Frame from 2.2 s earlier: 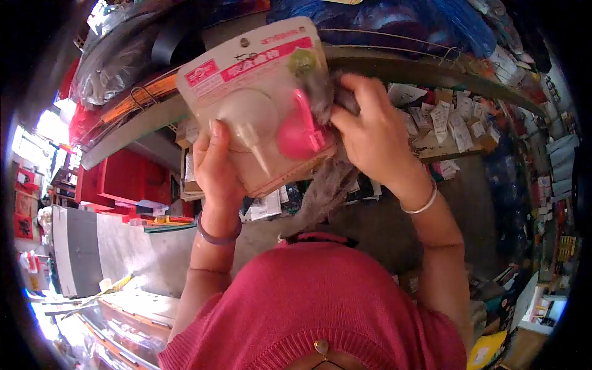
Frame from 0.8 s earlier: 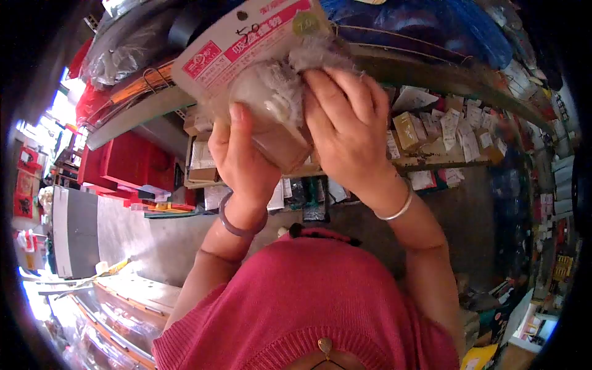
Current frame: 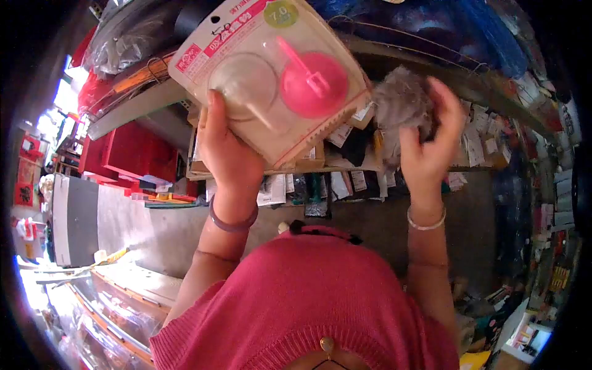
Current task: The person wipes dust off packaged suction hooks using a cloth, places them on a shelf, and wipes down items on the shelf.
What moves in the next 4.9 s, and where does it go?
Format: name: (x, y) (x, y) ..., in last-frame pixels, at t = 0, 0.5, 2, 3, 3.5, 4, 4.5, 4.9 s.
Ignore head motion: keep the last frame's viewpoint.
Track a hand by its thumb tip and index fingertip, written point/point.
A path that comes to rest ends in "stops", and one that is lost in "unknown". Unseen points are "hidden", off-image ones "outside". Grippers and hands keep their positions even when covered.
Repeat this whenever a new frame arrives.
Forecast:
grey cleaning cloth: (402, 104) (300, 171) (290, 173) (266, 82) (305, 125) (353, 164) (334, 108) (378, 191)
clear and pink suction hook pack: (271, 79) (260, 74) (288, 80) (296, 85) (339, 117) (319, 102) (333, 147) (293, 103)
left hand: (207, 94)/(227, 75) (211, 94)/(227, 73) (235, 94)/(250, 72) (261, 113)/(270, 76) (271, 105)/(311, 94) (242, 91)/(283, 76) (281, 102)/(316, 98) (189, 74)/(226, 54)
right hand: (403, 116)/(418, 88) (318, 171)/(306, 131) (308, 177)/(286, 148) (308, 87)/(282, 58) (309, 164)/(302, 142) (358, 184)/(357, 175) (358, 132)/(331, 103) (395, 154)/(378, 113)

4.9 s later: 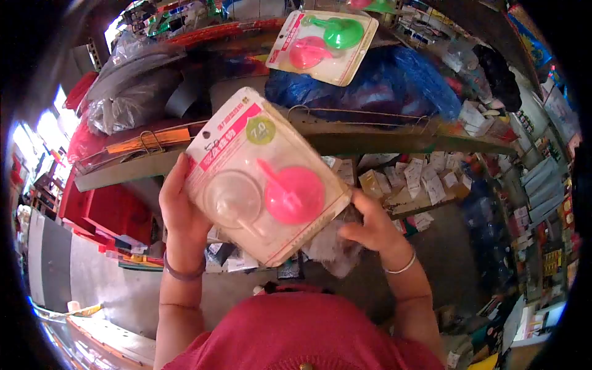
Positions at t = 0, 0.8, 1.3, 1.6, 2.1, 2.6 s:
grey cleaning cloth: (335, 245) (384, 46) (390, 46) (332, 69) (262, 108) (275, 6)
clear and pink suction hook pack: (264, 180) outside outside stops
bundle of dark red sandpaper rolls: (171, 129) (171, 129) (171, 129) (184, 125) (201, 121) (180, 119)
left hand: (185, 156)/(213, 141) (181, 146)/(187, 113) (191, 139)/(202, 119) unknown
right hand: (343, 216)/(330, 186) outside outside unknown

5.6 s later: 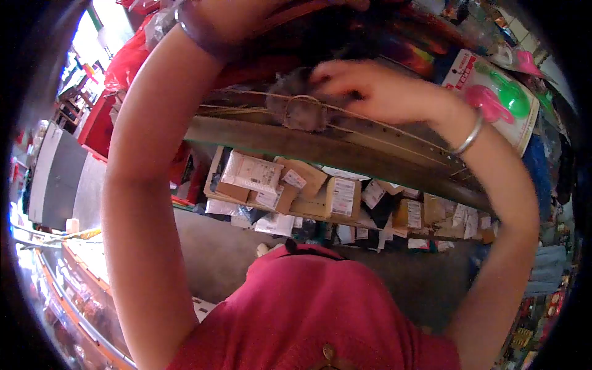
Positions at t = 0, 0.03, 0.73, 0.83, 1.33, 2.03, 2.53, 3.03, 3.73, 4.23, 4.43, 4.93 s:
grey cleaning cloth: (298, 100) (301, 103) (296, 100) (333, 105) (382, 117) (393, 47) (467, 58) (376, 85) (393, 111) (446, 100) (518, 92) (561, 200)
bundle of dark red sandpaper rolls: (287, 23) (288, 24) (305, 27) (314, 26) (306, 25) (283, 51) (355, 16) outside (381, 2) (399, 30) (410, 82) (461, 138)
coiled black strip: (338, 37) (338, 39) (353, 47) (357, 51) (353, 50) (353, 53) (353, 54) (354, 33) outside outside (419, 42) (495, 102)
left hand: (364, 1)/outside (364, 1)/outside (374, 19)/outside (371, 20)/(362, 0) (363, 17)/outside (367, 22)/(359, 1) (361, 21)/(354, 0) outside (359, 17)/(348, 7) (363, 42)/(366, 25) (396, 106)/(376, 74) (518, 96)/(503, 62)
right hand: (363, 116)/(329, 109) (363, 116)/(329, 109) (359, 114)/(317, 99) (389, 125)/(360, 105) (423, 123)/(389, 114) outside (519, 47)/(504, 18) (409, 100)/(394, 87) (426, 123)/(405, 101) (480, 99)/(462, 65) unknown

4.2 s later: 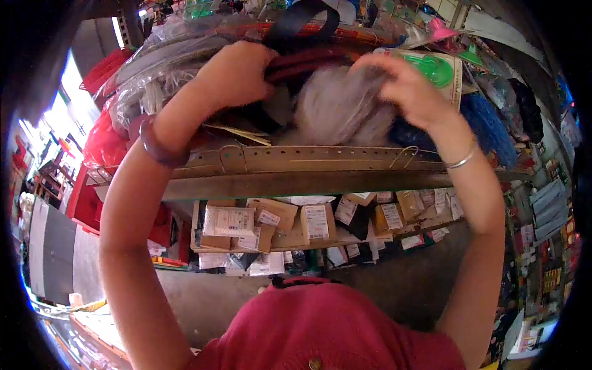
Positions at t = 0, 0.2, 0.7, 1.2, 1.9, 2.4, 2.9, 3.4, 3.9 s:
grey cleaning cloth: (342, 106) (428, 61) (519, 137) (491, 108) (371, 61) (368, 96) (335, 99) (420, 150) (392, 103)
clear and pink suction hook pack: (435, 34) (435, 34) (435, 34) (435, 34) (435, 34) outside outside (465, 35) (457, 45)
green and pink suction hook pack: hidden hidden hidden hidden hidden hidden (463, 47) (499, 92) (473, 66)
bundle of dark red sandpaper rolls: (287, 65) (300, 107) (284, 129) stops
coiled black strip: (303, 25) (306, 67) (364, 88) (364, 88) hidden hidden hidden hidden hidden
left hand: (266, 85)/(267, 68) (300, 130)/(282, 109) (394, 68)/(375, 44) (491, 62)/(498, 81) outside outside/(401, 10) outside (441, 50)/(417, 42) (436, 22)/(427, 56)
right hand: (374, 90)/(348, 69) (490, 42)/(476, 29) (546, 112)/(528, 89) (494, 107)/(511, 71) (450, 15)/(458, 33) (495, 13)/outside (475, 57)/(470, 45) (512, 91)/(504, 70) (474, 27)/(462, 9)

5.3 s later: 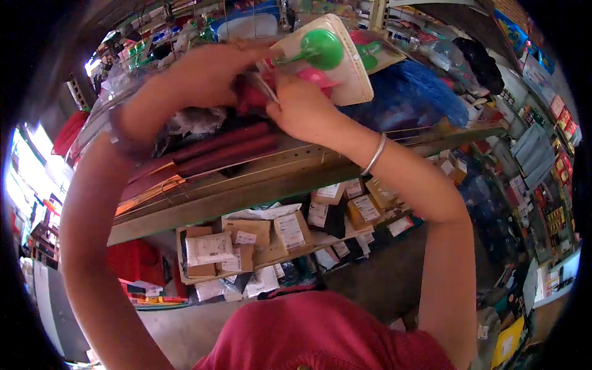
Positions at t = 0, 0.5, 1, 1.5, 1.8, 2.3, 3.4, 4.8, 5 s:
grey cleaning cloth: (192, 125) (204, 118) (198, 116) (203, 113) (200, 118) (200, 115) (197, 109) (200, 109) (197, 113)
clear and pink suction hook pack: (252, 92) (259, 101) (252, 103) (241, 99) (243, 103) (251, 105) (248, 102) (258, 104) (256, 107)
green and pink suction hook pack: (319, 63) (319, 53) (269, 67) (263, 67) (258, 72) (264, 81) (264, 62) (271, 78) (271, 81)
green and pink suction hook pack: (265, 91) (273, 110) (267, 111) (263, 106) (260, 108) (267, 110) (264, 105) (272, 109) (274, 111)
green and pink suction hook pack: (377, 55) (377, 55) (377, 55) (377, 55) (377, 55) (377, 55) (377, 55) (344, 21) (348, 17)
left hand: (242, 91)/(272, 56) (234, 94)/(243, 82) (224, 87)/(245, 80) (205, 96)/(224, 86) (214, 89)/(232, 83) (227, 89)/(246, 85) (225, 84)/(245, 76) (227, 86)/(246, 76) (222, 90)/(246, 80)
right hand: (271, 106)/(278, 79) (332, 48)/(344, 32) (285, 76)/(288, 67) (292, 69)/(287, 70) (284, 78)/(280, 95) (289, 105)/(288, 94) (291, 77)/(278, 71) (364, 30)/(368, 28) (393, 2)/(391, 13)

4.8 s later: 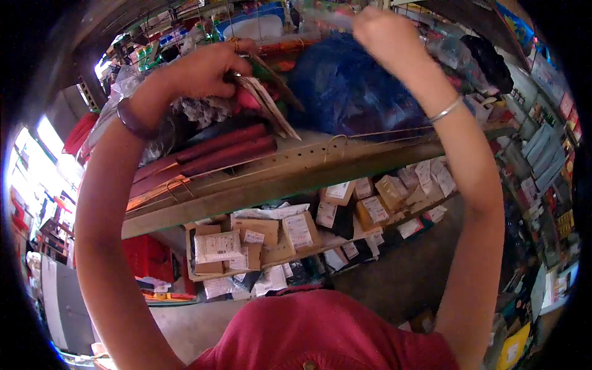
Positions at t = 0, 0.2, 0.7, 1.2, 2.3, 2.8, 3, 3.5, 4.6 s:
grey cleaning cloth: (204, 110) (201, 114) (197, 115) (198, 117) (197, 121) (184, 108) (176, 101) (171, 88) (289, 45)
clear and pink suction hook pack: (259, 105) (254, 109) (251, 111) (255, 109) (255, 111) (240, 94) (231, 86) (227, 79) (275, 90)
green and pink suction hook pack: (273, 79) (268, 83) (265, 87) (275, 88) (273, 91) (261, 76) (250, 68) (246, 63) (302, 112)
green and pink suction hook pack: (274, 109) (271, 112) (266, 115) (270, 114) (269, 115) (255, 99) (246, 90) (240, 84) (294, 117)
green and pink suction hook pack: (338, 18) (338, 13) (285, 91) (286, 93) (285, 94) (272, 77) (261, 71) (255, 67) (310, 108)
suction hook pack: hidden hidden hidden (374, 29) (292, 62) (274, 53) (269, 55) (280, 77) (324, 111)
left hand: (229, 87)/(247, 77) (224, 92)/(247, 81) (222, 99)/(237, 86) (222, 100)/(240, 88) (219, 99)/(236, 89) (202, 82)/(214, 72) (197, 74)/(211, 64) (197, 65)/(216, 54) outside
right hand: (363, 28)/(368, 26) outside/(385, 8) (311, 119)/(302, 105) (382, 32)/(387, 29) (314, 71)/(327, 41) (282, 50)/(295, 55) (275, 50)/(282, 58) (281, 74)/(282, 73) (281, 63)/(289, 12)

